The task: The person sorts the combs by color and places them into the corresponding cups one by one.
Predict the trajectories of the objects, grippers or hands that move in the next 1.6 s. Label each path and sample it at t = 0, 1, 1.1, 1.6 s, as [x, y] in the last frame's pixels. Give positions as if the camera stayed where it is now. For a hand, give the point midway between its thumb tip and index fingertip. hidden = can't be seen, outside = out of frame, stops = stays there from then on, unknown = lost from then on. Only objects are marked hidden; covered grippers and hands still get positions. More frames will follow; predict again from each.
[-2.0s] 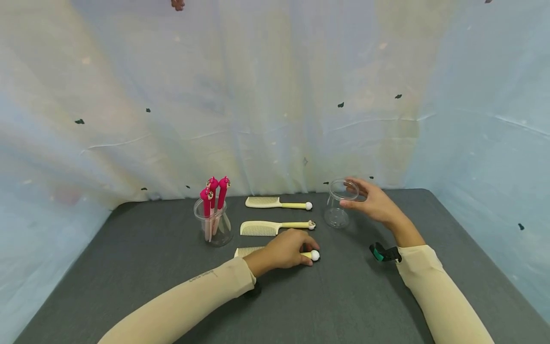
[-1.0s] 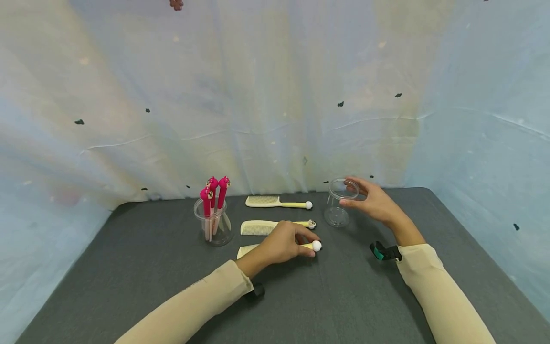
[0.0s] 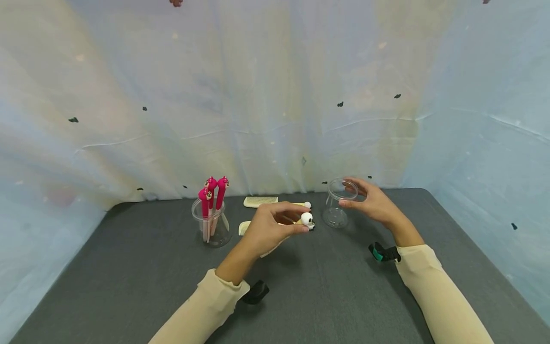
yellow comb with panda top: [278, 243] [289, 224] [288, 224] [285, 222]
left hand: [307, 221] [296, 199] [294, 199] [287, 195]

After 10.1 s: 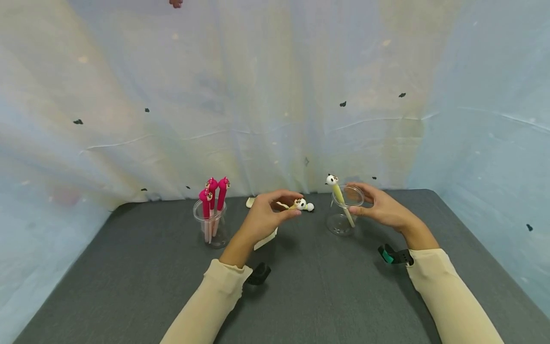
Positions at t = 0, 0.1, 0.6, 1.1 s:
left hand: [299, 206] [296, 203] [284, 190] [279, 187]

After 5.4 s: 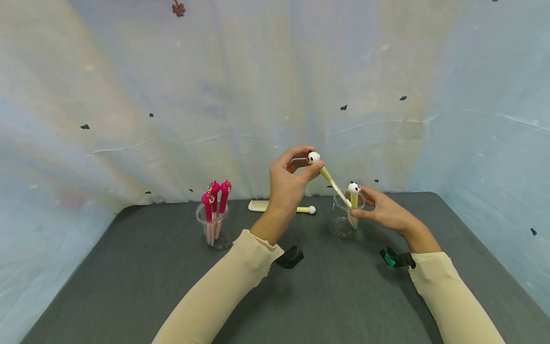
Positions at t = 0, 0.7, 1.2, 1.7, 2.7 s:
yellow comb with panda top: [333, 185] [338, 194] [341, 204] [344, 207] [346, 210]
left hand: [317, 157] [323, 166] [333, 177] [336, 183] [340, 190]

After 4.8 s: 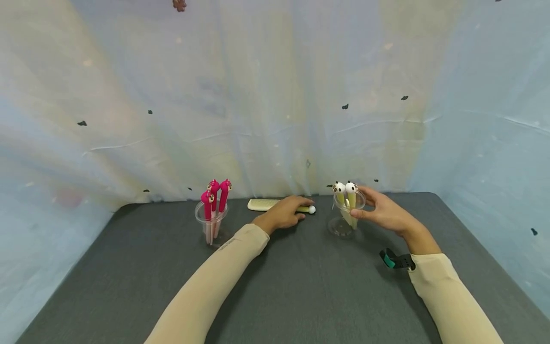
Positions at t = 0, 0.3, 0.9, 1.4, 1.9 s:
yellow comb with panda top: [281, 206] [281, 211] [285, 222] [292, 222] [286, 219]
left hand: [307, 210] [308, 218] [315, 230] [318, 223] [305, 203]

